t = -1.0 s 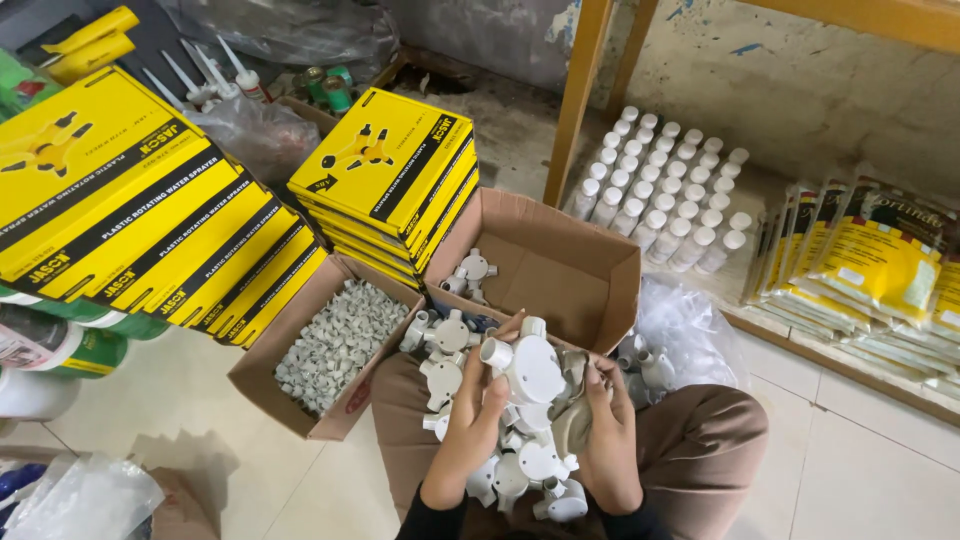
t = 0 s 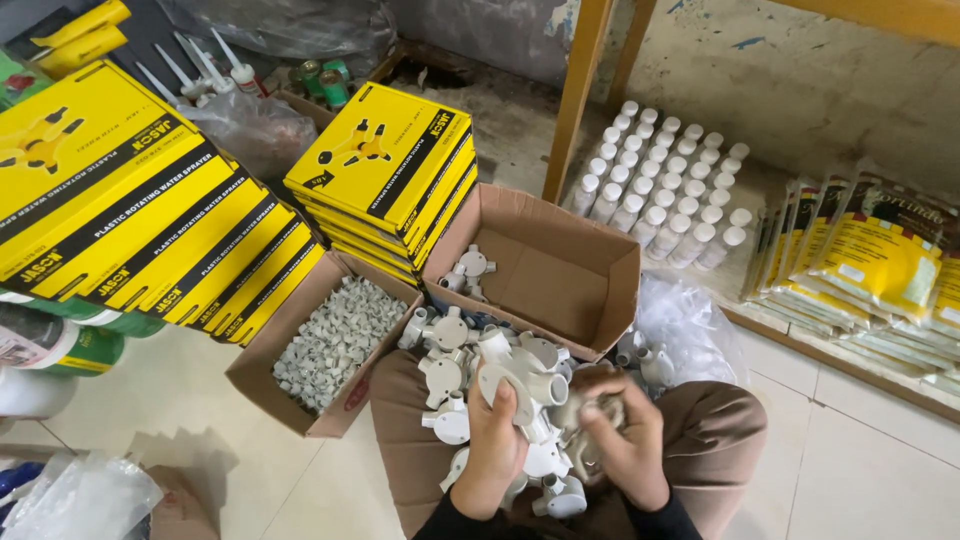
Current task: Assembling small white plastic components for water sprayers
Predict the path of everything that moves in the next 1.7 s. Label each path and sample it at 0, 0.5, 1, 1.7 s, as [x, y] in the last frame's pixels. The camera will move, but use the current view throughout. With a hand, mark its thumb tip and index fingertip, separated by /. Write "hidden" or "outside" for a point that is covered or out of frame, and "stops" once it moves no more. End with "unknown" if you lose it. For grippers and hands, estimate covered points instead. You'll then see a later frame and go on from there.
white plastic junction fitting: [518, 390] [527, 412] [529, 387] [532, 399]
beige cloth rag: [591, 435] [596, 413] [574, 446] [576, 469]
left hand: [502, 388]/[505, 354] [536, 402]/[541, 371] [522, 369]/[526, 354] [539, 396]/[509, 367]
right hand: [582, 406]/[586, 399] [567, 393]/[565, 384] [550, 419]/[542, 394] [578, 433]/[562, 413]

